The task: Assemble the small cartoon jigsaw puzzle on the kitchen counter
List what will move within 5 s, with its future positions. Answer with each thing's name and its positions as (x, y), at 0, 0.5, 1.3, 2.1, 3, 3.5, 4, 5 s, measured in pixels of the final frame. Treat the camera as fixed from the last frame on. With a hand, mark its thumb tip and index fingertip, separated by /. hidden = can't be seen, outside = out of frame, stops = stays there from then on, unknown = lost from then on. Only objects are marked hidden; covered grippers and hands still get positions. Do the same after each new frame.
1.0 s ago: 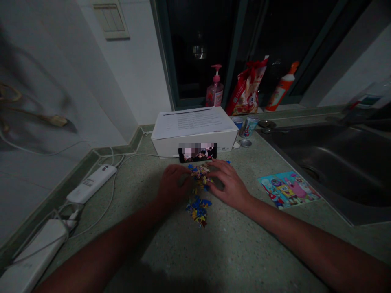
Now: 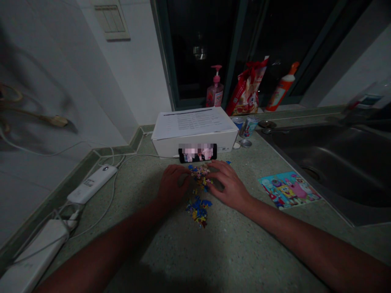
yellow and white puzzle piece: hidden hidden hidden hidden hidden hidden (209, 175) (215, 167)
left hand: (186, 175)/(190, 174) (187, 176)/(190, 174) (191, 188)/(195, 185) (193, 192)/(193, 188) (197, 189)/(196, 187) (193, 180)/(194, 180) (188, 174)/(190, 176) (189, 174)/(190, 177)
right hand: (209, 182)/(205, 177) (208, 184)/(205, 179) (205, 200)/(200, 196) (207, 191)/(202, 189) (205, 188)/(203, 187) (209, 183)/(206, 183) (214, 175)/(212, 175) (220, 169)/(219, 168)

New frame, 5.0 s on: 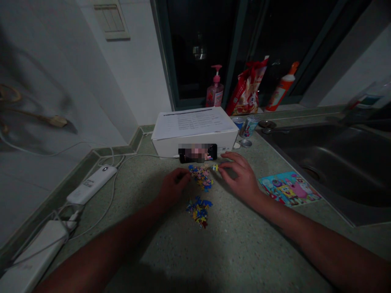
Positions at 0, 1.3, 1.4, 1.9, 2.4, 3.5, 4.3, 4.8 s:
left hand: (189, 175)/(190, 177) (192, 182)/(194, 181) (192, 182)/(195, 181) (193, 183)/(195, 181) (193, 184)/(196, 181) (200, 189)/(200, 188) (197, 185)/(197, 187) (197, 183)/(196, 187)
right hand: (221, 169)/(219, 168) (211, 189)/(207, 185) (211, 189)/(207, 184) (211, 188)/(208, 185) (212, 188)/(209, 185) (207, 189)/(206, 189) (208, 186)/(205, 185) (208, 187)/(205, 185)

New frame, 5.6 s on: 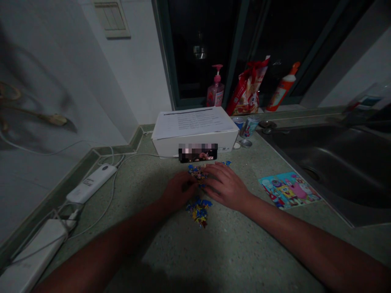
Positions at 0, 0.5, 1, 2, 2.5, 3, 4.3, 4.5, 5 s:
blue puzzle piece: hidden (208, 176) (210, 173) (225, 164) hidden hidden hidden hidden hidden
left hand: (195, 184)/(196, 187) (192, 179)/(194, 179) (192, 179)/(193, 179) (192, 179)/(193, 179) (191, 180)/(193, 179) (191, 180)/(194, 180) (196, 183)/(196, 185) stops
right hand: (206, 188)/(202, 183) (211, 177)/(209, 172) (213, 175)/(212, 171) (227, 165)/(226, 164) (216, 177)/(213, 175) (214, 182)/(212, 180) (208, 184)/(206, 182) stops

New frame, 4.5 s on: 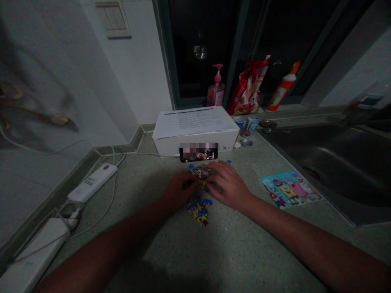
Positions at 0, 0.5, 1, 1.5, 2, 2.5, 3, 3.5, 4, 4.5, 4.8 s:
blue and cream puzzle piece: hidden hidden (205, 180) (204, 181) (204, 181) (222, 163) (225, 164) hidden hidden hidden hidden
left hand: (197, 182)/(197, 185) (197, 182)/(198, 184) (196, 181)/(197, 180) (199, 182)/(198, 183) (198, 182)/(198, 182) (186, 174)/(188, 173) (189, 176)/(191, 170) (189, 175)/(191, 170) (188, 174)/(190, 171) (197, 179)/(197, 180) (199, 185)/(200, 185)
right hand: (209, 184)/(207, 182) (210, 183)/(207, 181) (211, 181)/(209, 180) (210, 182)/(207, 181) (207, 184)/(204, 177) (225, 164)/(224, 162) (230, 165)/(229, 161) (220, 172)/(216, 169) (214, 177)/(211, 174) (205, 183)/(203, 178) (205, 183)/(203, 179)

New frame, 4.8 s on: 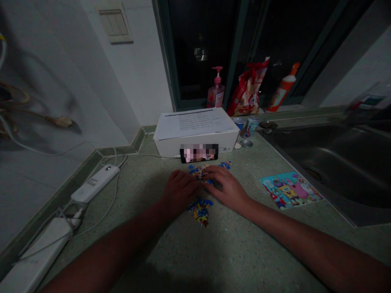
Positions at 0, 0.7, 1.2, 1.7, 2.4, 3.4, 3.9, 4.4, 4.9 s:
left hand: (200, 185)/(201, 185) (200, 188)/(203, 188) (201, 189)/(203, 188) (201, 189)/(203, 190) (200, 189)/(203, 190) (185, 170)/(187, 171) stops
right hand: (205, 183)/(203, 179) (205, 187)/(203, 182) (204, 190)/(202, 183) (203, 191)/(201, 182) (206, 187)/(203, 180) (210, 179)/(207, 172) (211, 178)/(206, 170) (211, 177)/(206, 170) (201, 206)/(194, 199)

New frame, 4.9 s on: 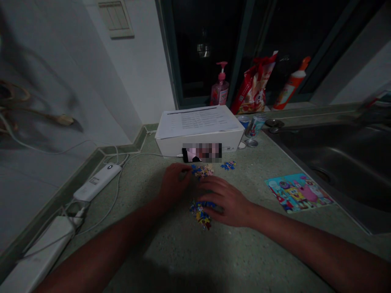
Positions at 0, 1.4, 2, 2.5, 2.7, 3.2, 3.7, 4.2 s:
left hand: (189, 171)/(191, 170) (192, 177)/(191, 174) (191, 178)/(193, 171) (190, 177)/(193, 172) (191, 178)/(193, 174) (189, 170)/(190, 172) (202, 183)/(204, 183) (201, 184)/(204, 183)
right hand: (204, 209)/(197, 201) (207, 209)/(200, 204) (207, 204)/(202, 201) (206, 204)/(202, 200) (206, 204)/(202, 201) (206, 198)/(203, 196) (206, 190)/(202, 185) (210, 184)/(207, 182)

